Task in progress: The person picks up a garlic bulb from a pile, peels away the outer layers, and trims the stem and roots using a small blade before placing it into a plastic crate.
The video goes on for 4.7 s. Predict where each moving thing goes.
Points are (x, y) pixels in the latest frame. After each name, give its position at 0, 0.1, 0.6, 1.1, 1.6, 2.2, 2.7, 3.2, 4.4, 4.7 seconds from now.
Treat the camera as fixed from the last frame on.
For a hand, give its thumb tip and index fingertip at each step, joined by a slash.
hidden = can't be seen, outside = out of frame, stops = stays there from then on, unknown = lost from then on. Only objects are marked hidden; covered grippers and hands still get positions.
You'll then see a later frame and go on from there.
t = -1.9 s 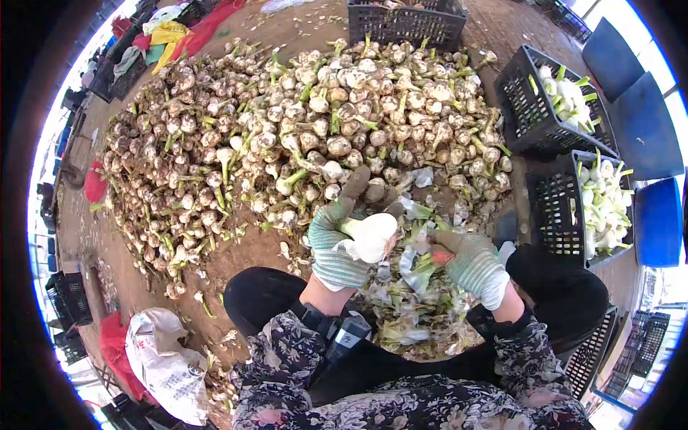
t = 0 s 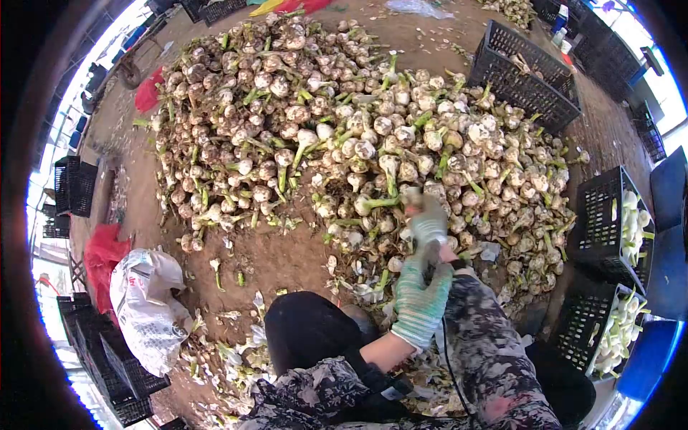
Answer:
small red-handled knife: hidden (453, 218) (530, 305) (523, 320) (498, 319) (507, 327) (509, 352) (530, 333) (522, 339) (509, 344)
garlic bulb: (412, 198) (427, 218) (484, 290) (499, 315) (483, 303) (485, 307) (489, 311) (503, 322) (493, 328) (496, 320)
left hand: (442, 266)/(433, 247) (432, 256)/(426, 242) (491, 304)/(484, 274) (505, 341)/(514, 300) (493, 296)/(490, 286) (486, 290)/(492, 291) (507, 344)/(505, 292) (510, 349)/(514, 297) (495, 350)/(508, 296) (491, 339)/(508, 287)
right hand: (412, 203)/(414, 200) (446, 213)/(442, 205) (516, 293)/(512, 273) (513, 310)/(510, 295) (496, 316)/(502, 296) (511, 318)/(512, 303) (512, 337)/(518, 319) (508, 336)/(524, 299) (515, 329)/(506, 313) (510, 336)/(514, 320)

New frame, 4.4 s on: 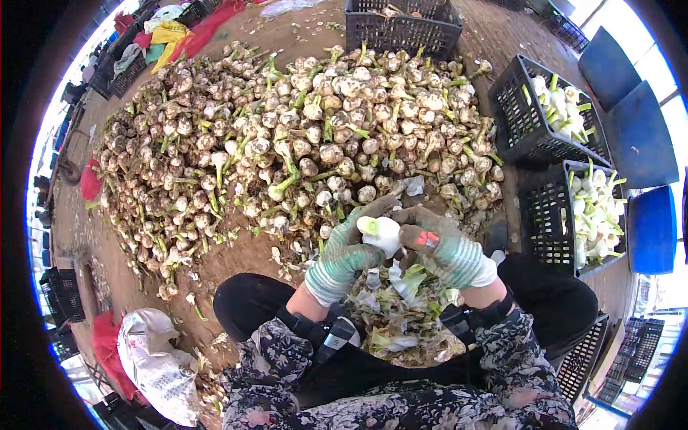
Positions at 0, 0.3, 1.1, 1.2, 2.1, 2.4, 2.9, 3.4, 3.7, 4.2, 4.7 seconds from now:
small red-handled knife: (427, 240) (417, 250) (398, 251) (412, 228) (336, 178) (321, 168) (366, 172) (390, 216) (403, 208) (399, 225) (406, 225)
garlic bulb: (382, 236) (384, 229) (363, 240) (350, 239) (526, 119) hidden hidden hidden hidden hidden hidden
garlic bulb: hidden hidden hidden hidden hidden hidden (333, 183) (334, 195) (352, 202) (351, 204) (360, 206)
left hand: (386, 256)/(388, 202) (387, 249)/(381, 194) (354, 211)/(355, 188) (339, 201)/(349, 181) (385, 228)/(363, 213) (336, 208)/(328, 203) (310, 191)/(323, 192) (310, 190)/(329, 184) (357, 217)/(329, 179) (349, 209)/(342, 184) (368, 209)/(349, 186)
right hand: (405, 230)/(396, 220) (411, 241)/(411, 224) (392, 230)/(393, 219) (398, 229)/(399, 217) (499, 151)/(473, 131) (321, 165)/(328, 144) (347, 168)/(332, 161) (384, 196)/(372, 180) (395, 192)/(390, 184) (385, 212)/(383, 192) (400, 218)/(398, 199)

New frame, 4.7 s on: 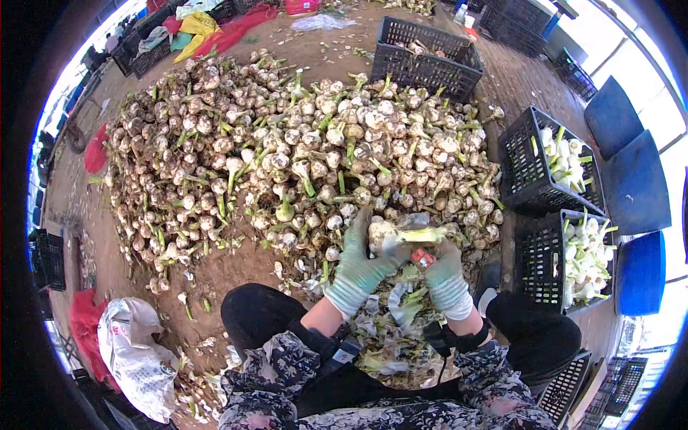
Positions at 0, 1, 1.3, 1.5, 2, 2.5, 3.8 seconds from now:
small red-handled knife: (423, 258) (433, 304) (458, 279) (453, 265) (453, 277) (434, 290) (412, 290)
garlic bulb: (384, 236) (403, 277) (409, 274) (408, 276) (409, 266) (408, 267) (393, 263)
left hand: (392, 241)/(374, 217) (416, 309)/(422, 258) (417, 299)/(415, 248) (414, 299)/(418, 254) (416, 287)/(410, 240) (415, 283)/(403, 241) (390, 239)/(393, 231)
right hand: (418, 251)/(418, 234) (430, 293)/(434, 273) (439, 274)/(432, 260) (437, 265)/(432, 256) (437, 267)/(434, 258) (427, 281)/(431, 265) (409, 274)/(414, 259)

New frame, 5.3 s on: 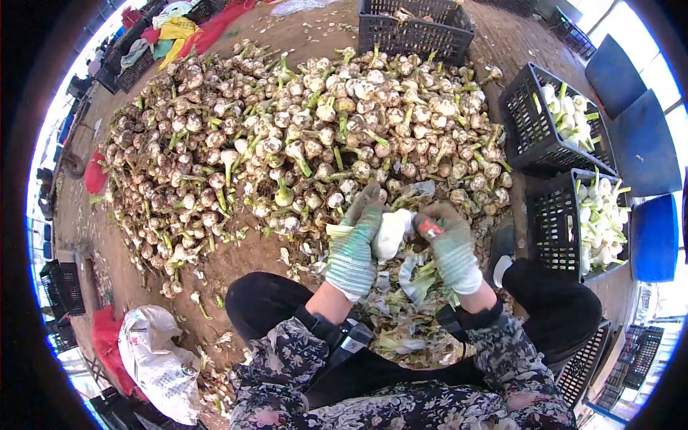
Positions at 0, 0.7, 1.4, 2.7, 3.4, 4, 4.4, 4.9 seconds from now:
small red-handled knife: (430, 229) (404, 307) hidden (465, 239) (467, 233) (454, 240) (443, 248) (451, 245)
garlic bulb: (388, 235) (366, 228) (528, 159) hidden hidden hidden hidden hidden
garlic bulb: hidden hidden hidden (394, 235) (383, 246) (408, 245) (400, 241) (408, 237)
left hand: (371, 201)/(378, 192) (352, 199)/(362, 193) (395, 217)/(378, 192) (393, 239)/(394, 213) (351, 231)/(396, 217) (423, 274)/(398, 215) (417, 269)/(391, 211) (425, 267)/(403, 212)
right hand: (415, 231)/(419, 218) (402, 313)/(399, 304) (534, 172)/(515, 157) (443, 233)/(442, 217) (448, 224)/(453, 200) (427, 229)/(422, 212) (432, 233)/(423, 212) (438, 233)/(429, 217)

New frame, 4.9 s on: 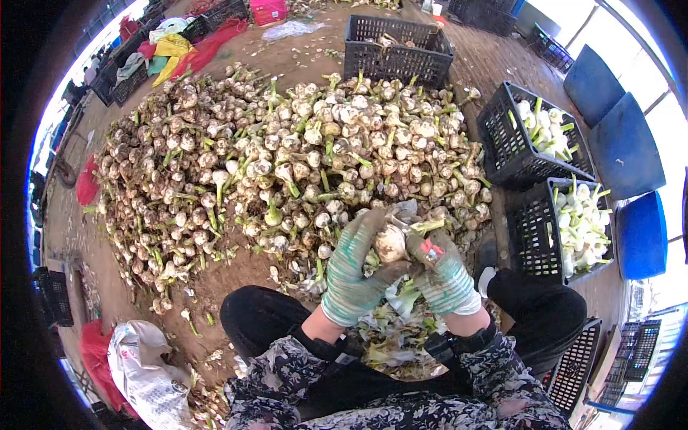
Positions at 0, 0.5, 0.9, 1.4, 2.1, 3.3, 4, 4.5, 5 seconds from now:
small red-handled knife: (430, 250) (418, 259) hidden hidden (431, 274) (414, 271) (388, 261) (399, 277) hidden
garlic bulb: (390, 243) (387, 239) (386, 252) (375, 251) (391, 259) (388, 246) (363, 244) (375, 250) hidden
left hand: (407, 270)/(384, 219) (370, 222)/(385, 223) (372, 246)/(381, 224) (386, 272)/(383, 224) (404, 282)/(395, 237) (392, 254)/(373, 217) (352, 210)/(356, 211) (364, 227)/(376, 219) (332, 208)/(343, 208)
right hand: (418, 239)/(410, 227) (411, 250)/(412, 236) (439, 251)/(429, 239) (458, 246)/(453, 229) (419, 265)/(418, 250) (403, 268)/(409, 245) (380, 255)/(383, 232) (389, 277)/(393, 221) (564, 199)/(551, 192)

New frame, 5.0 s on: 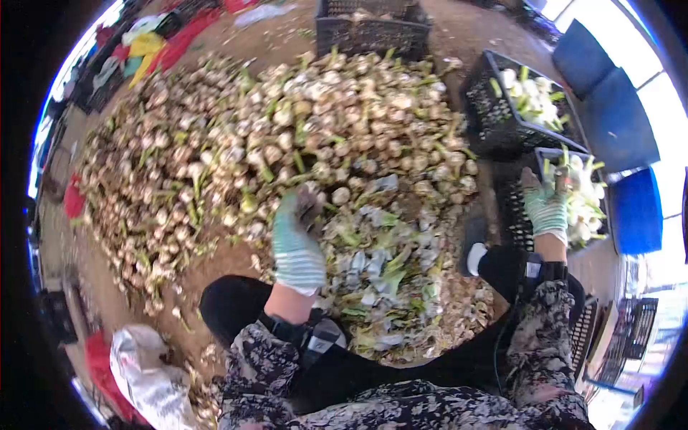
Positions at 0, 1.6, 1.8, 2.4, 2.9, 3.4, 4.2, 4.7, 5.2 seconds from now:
small red-handled knife: hidden (377, 217) (381, 269) (426, 301) (326, 342) (318, 343) (360, 266) (276, 211) (423, 294)
garlic bulb: hidden hidden hidden hidden hidden hidden hidden (255, 205) (328, 311)
heap of garlic peels: (387, 285) (372, 286) (378, 301) (386, 315) (372, 356) (346, 355) hidden hidden hidden
left hand: (290, 192)/(304, 190) (348, 312)/(336, 285) (368, 301)/(354, 257) (385, 312)/(378, 271) (299, 380)/(283, 360) (290, 418)/(275, 412) (248, 237)/(234, 232) (259, 227)/(253, 196) (321, 303)/(328, 245)
right hand: (555, 170)/(541, 162) (377, 218)/(375, 191) (378, 268)/(377, 245) (420, 300)/(415, 305) (327, 342)/(326, 341) (312, 342)/(302, 325) (353, 268)/(355, 265) (249, 210)/(262, 185) (380, 286)/(363, 246)

